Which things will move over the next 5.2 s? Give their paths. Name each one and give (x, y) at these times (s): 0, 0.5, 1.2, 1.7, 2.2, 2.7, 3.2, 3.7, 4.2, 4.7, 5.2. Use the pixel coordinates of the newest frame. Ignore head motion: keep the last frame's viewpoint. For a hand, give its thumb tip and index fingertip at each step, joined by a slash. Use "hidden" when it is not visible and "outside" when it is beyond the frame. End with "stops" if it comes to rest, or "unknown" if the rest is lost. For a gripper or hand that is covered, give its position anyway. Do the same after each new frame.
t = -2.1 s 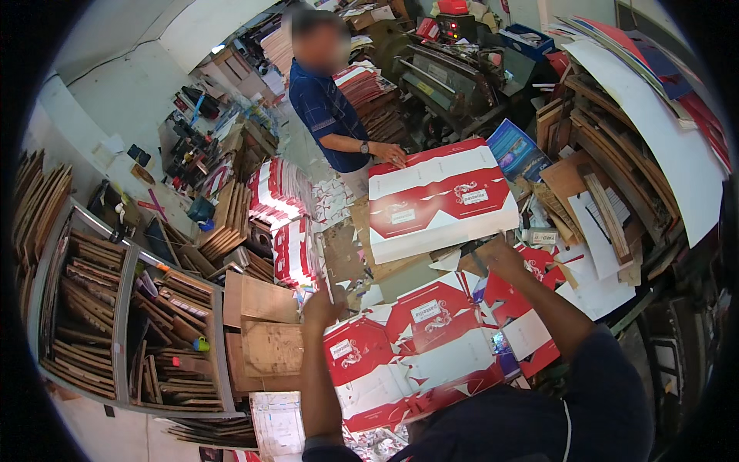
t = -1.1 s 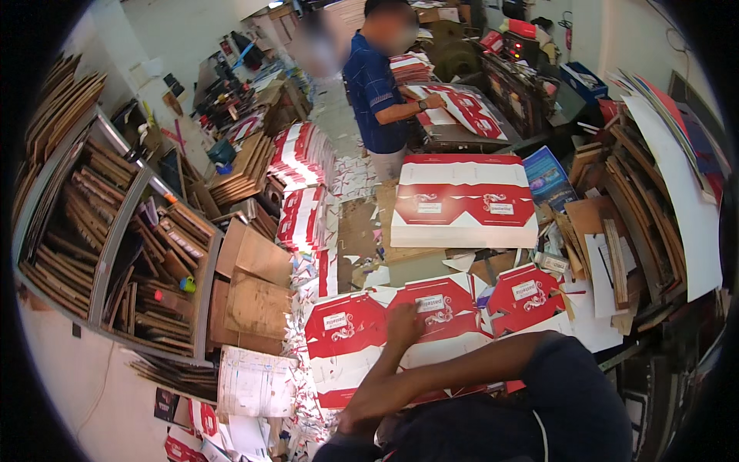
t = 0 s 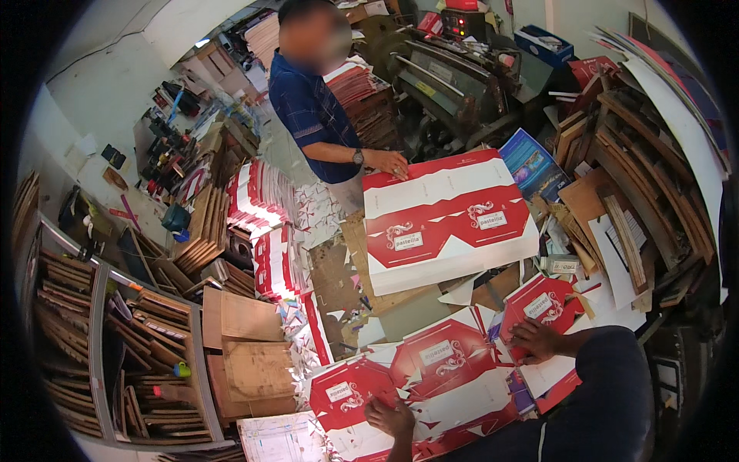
left hand: (398, 399)/(372, 399) (397, 399)/(370, 400) (383, 406)/(373, 404) (377, 439)/(374, 438) (395, 427)/(386, 424) (377, 417)/(357, 422) (381, 411)/(364, 419) (381, 417)/(362, 425) (390, 418)/(367, 426) stops
right hand: (520, 363)/(511, 343) (520, 364)/(510, 343) (466, 388)/(464, 375) (496, 393)/(498, 386) (484, 379)/(496, 371) (510, 342)/(527, 350) (514, 344)/(530, 355) (516, 345)/(532, 355) (521, 340)/(537, 350) (525, 333)/(538, 342) (522, 335)/(536, 343)

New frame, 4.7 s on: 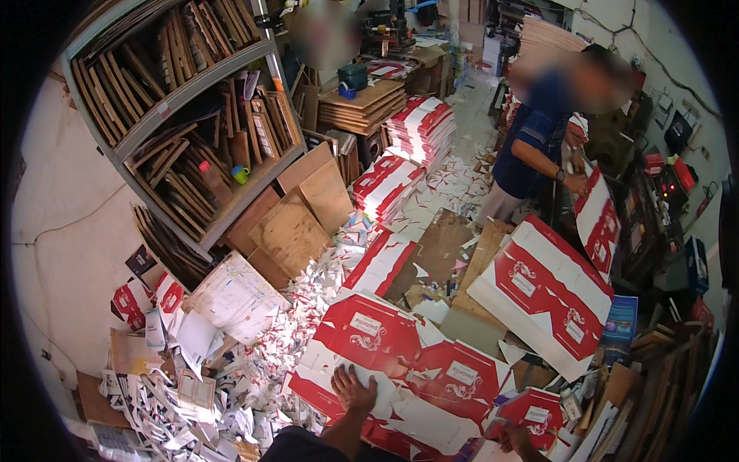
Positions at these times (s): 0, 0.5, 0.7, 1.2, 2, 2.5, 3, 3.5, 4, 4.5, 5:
left hand: (374, 379)/(350, 365) (372, 376)/(348, 361) (379, 358)/(352, 344) (516, 415)/(438, 378) (446, 420)/(451, 395) (410, 422)/(413, 402) (377, 433)/(364, 408) (383, 438)/(377, 409) (311, 363)/(290, 348) (328, 362)/(314, 352) (328, 365)/(317, 351)
right hand: (504, 423)/(502, 438) (500, 422)/(498, 438) (499, 418)/(498, 433) (506, 415)/(504, 431) (501, 417)/(501, 432) (500, 415)/(497, 431) (507, 421)/(503, 435) (498, 421)/(500, 431) (423, 391)/(427, 390) (407, 388)/(415, 389) (402, 382)/(404, 379)

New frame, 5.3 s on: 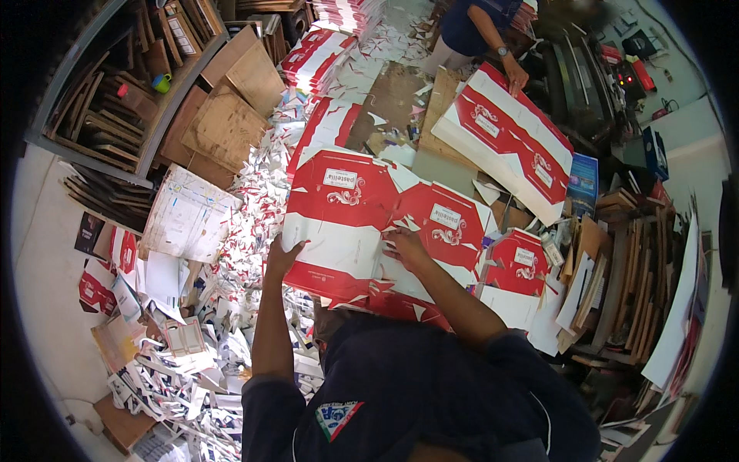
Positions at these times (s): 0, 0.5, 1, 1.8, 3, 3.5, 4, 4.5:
stack of red and white die-cut carton blanks: (333, 228) (331, 231) (312, 242) (382, 241) (373, 224) (375, 227) (377, 220) (372, 220)
left hand: (304, 243)/(289, 232) (299, 242)/(288, 234) (277, 252)/(267, 255) (325, 245)/(315, 228) (344, 242)/(334, 223) (335, 237)/(312, 201) (317, 201)/(318, 195) (255, 186)/(275, 186)
right hand: (384, 234)/(385, 228) (381, 235)/(377, 231) (341, 240)/(346, 242) (449, 238)/(451, 226) (427, 237)/(451, 177) (419, 219)/(431, 198) (418, 209)/(434, 194) (410, 215)/(434, 198)

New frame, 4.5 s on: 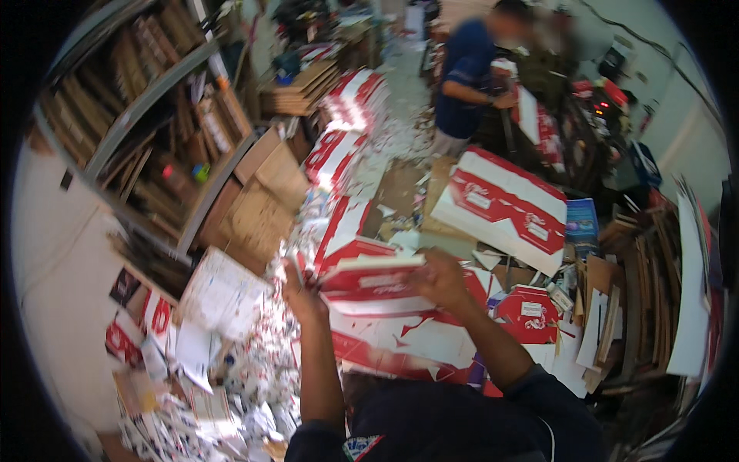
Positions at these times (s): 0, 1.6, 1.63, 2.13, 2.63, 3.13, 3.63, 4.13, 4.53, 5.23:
stack of red and white die-cut carton blanks: (372, 284) (372, 279) (372, 279) (385, 282) (377, 277) (376, 304) (385, 297) (404, 289) (398, 294) (390, 297)
left hand: (283, 260)/(298, 262) (346, 302)/(330, 278) (350, 300)/(337, 281) (346, 300)/(340, 289) (339, 298)/(341, 286) (362, 321)/(309, 304) (374, 307)/(360, 303) (369, 309)/(355, 307) (367, 313)/(353, 304) (371, 309)/(360, 301)
right hand: (401, 278)/(420, 263) (400, 280)/(412, 260) (401, 282)/(413, 260) (437, 303)/(466, 271) (420, 282)/(431, 265) (419, 299)/(422, 281) (401, 304)/(401, 260) (363, 290)/(365, 285) (357, 242)/(355, 243) (415, 313)/(409, 263)

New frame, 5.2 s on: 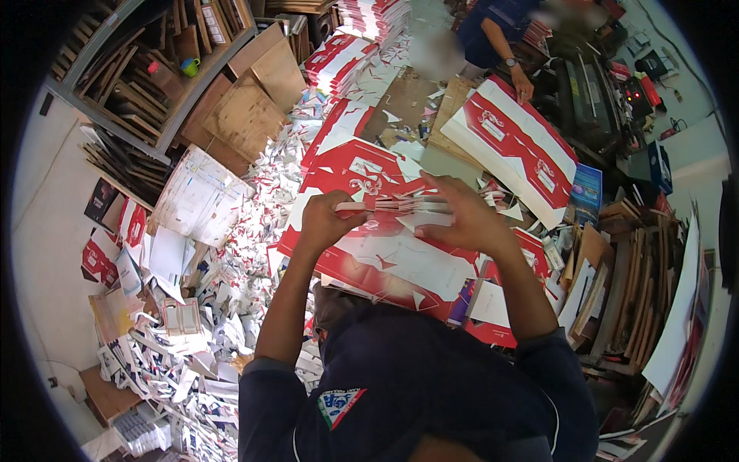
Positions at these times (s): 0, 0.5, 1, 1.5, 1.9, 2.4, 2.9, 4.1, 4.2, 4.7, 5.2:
stack of red and white die-cut carton blanks: (393, 208) (413, 201) (424, 213) (426, 221) (448, 212) (430, 202) (424, 194) (405, 189) (405, 189) (404, 193) (406, 196)
left hand: (367, 218)/(355, 208) (386, 222)/(381, 193) (385, 223)/(379, 210) (381, 224)/(375, 210) (396, 218)/(395, 203) (384, 212)/(381, 199) (388, 210)/(378, 194) (400, 218)/(393, 176) (397, 216)/(393, 175) (397, 220)/(390, 180) (393, 222)/(391, 186)
right hand: (422, 231)/(425, 172) (399, 213)/(402, 177) (475, 94)/(470, 89) (391, 214)/(397, 145) (414, 217)/(415, 203) (404, 222)/(412, 193) (423, 219)/(421, 199) (420, 219)/(423, 201) (418, 218)/(423, 200) (410, 220)/(416, 198) (411, 223)/(413, 207)

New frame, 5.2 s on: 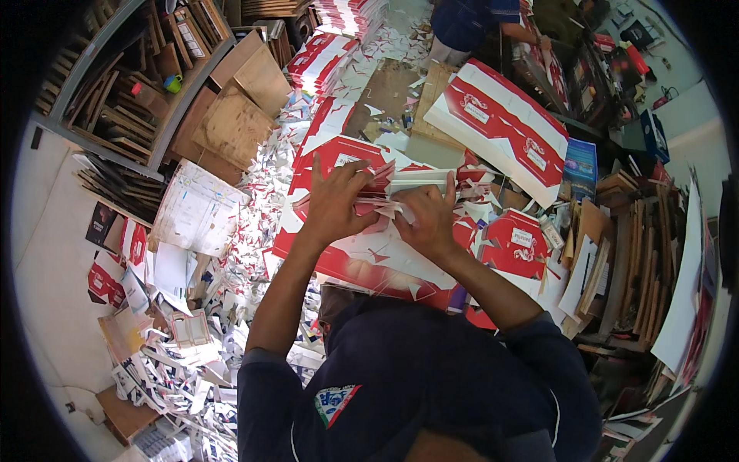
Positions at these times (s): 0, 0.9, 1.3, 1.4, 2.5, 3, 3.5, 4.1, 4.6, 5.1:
stack of red and white die-cut carton blanks: (387, 187) (384, 184) (386, 179) (387, 179) (380, 189) (375, 191) (378, 196) (386, 198) (390, 201) (382, 210)
bunch of red cardboard trimmings: hidden (467, 175) (467, 168) (467, 167) (426, 163) (422, 169) (427, 166) (436, 166) (529, 83) hidden
left hand: (377, 214)/(370, 179) (361, 201)/(364, 189) (373, 193)/(369, 180) (371, 195)/(368, 183) (378, 202)/(381, 190) (374, 200)/(375, 193) (381, 204)/(380, 195) (390, 215)/(383, 195) (386, 213)/(377, 199) (384, 208)/(371, 190)
right hand: (395, 214)/(395, 198) (390, 205)/(390, 191) (388, 203)/(393, 183) (389, 200)/(392, 180) (384, 179)/(403, 190) (389, 188)/(398, 189) (388, 170)/(407, 183) (396, 170)/(415, 176) (554, 87)/(532, 81) (377, 193)/(377, 156)

